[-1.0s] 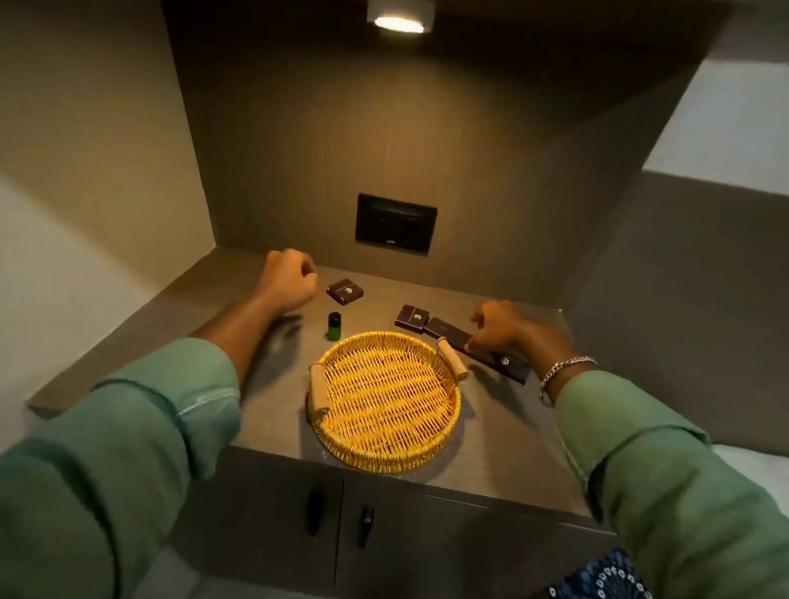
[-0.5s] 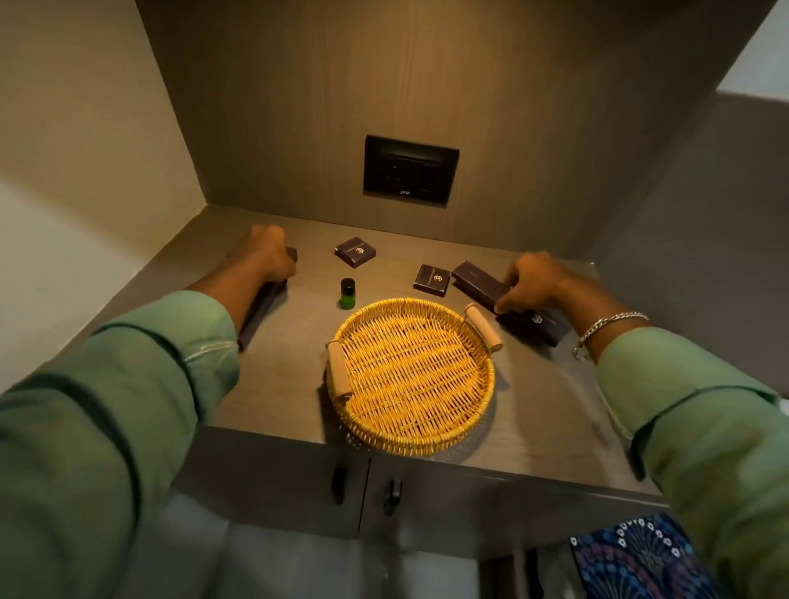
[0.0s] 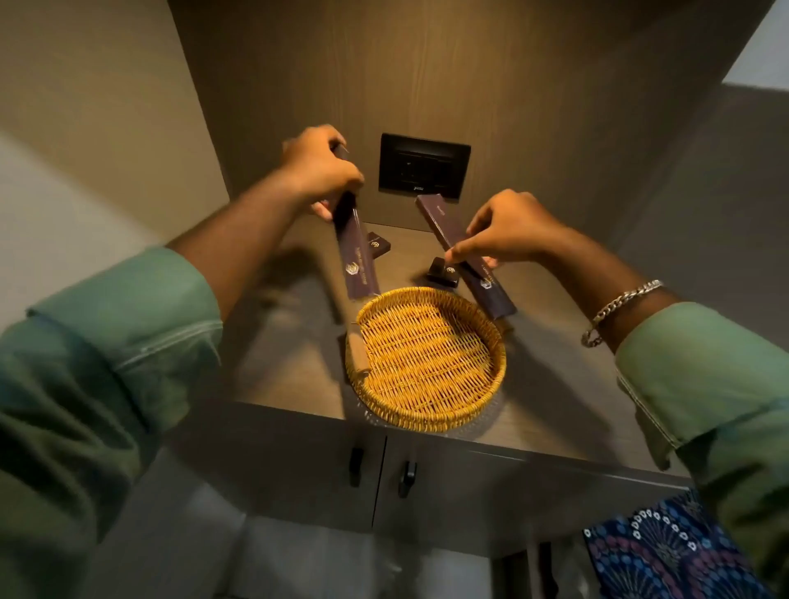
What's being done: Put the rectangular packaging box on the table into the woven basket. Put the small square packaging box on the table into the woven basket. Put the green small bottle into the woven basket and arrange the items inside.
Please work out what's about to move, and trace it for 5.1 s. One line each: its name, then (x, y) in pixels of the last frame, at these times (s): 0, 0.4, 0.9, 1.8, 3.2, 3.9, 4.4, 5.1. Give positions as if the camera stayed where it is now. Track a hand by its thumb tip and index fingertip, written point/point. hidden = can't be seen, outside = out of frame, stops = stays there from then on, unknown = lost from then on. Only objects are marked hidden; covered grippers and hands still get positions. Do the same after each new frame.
long brown rectangular box: (351, 235) (378, 334) (372, 352) (364, 320) stops
long brown rectangular box: (465, 256) (445, 317) (451, 331) (446, 323) stops
small square brown box: (377, 245) (377, 245) (377, 245) (381, 239) (427, 346) (383, 323) stops
small square brown box: (444, 272) (444, 272) (444, 272) (440, 258) (421, 376) (376, 349) stops
small green bottle with black cap: hidden hidden hidden hidden hidden hidden (344, 257) (378, 309)
left hand: (358, 183)/(351, 150) (388, 280)/(375, 254) (395, 305)/(378, 276) (383, 248)/(375, 228) (434, 360)/(431, 331) (388, 344)/(385, 319) (383, 371)/(370, 348) (380, 374)/(365, 353)
right hand: (447, 257)/(467, 248) (424, 315)/(441, 293) (432, 328)/(445, 298) (444, 280)/(440, 261) (408, 394)/(431, 381) (352, 248)/(353, 245) (359, 258)/(367, 251) (401, 313)/(397, 305)

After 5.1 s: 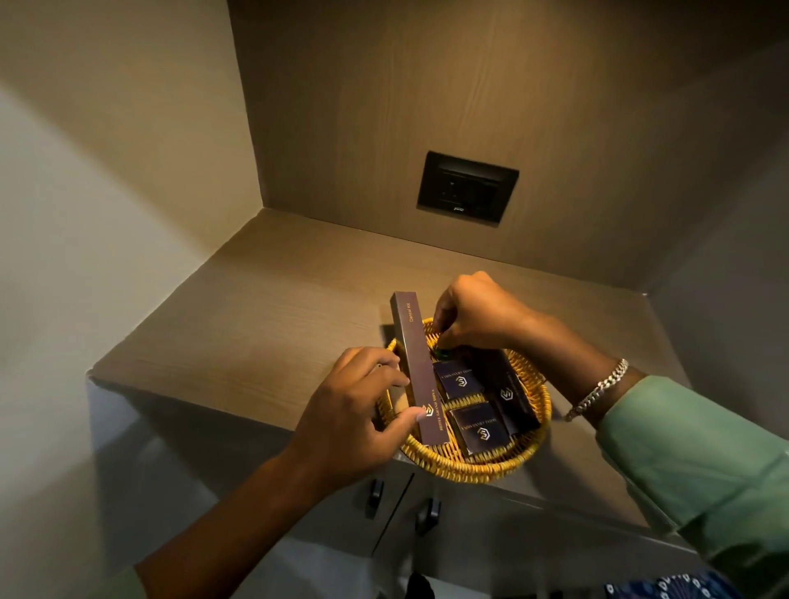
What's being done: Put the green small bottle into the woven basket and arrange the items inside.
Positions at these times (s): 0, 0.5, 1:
long brown rectangular box: (505, 385) (493, 367) (478, 348)
small green bottle with black cap: (443, 350) (460, 337) (460, 337)
round woven basket: (466, 400) (466, 400) (439, 366)
left hand: (423, 411)/(406, 385) (420, 411)/(404, 381) (384, 336)/(382, 317)
right hand: (439, 340)/(435, 332) (463, 310)/(468, 298) (517, 329)/(519, 323)

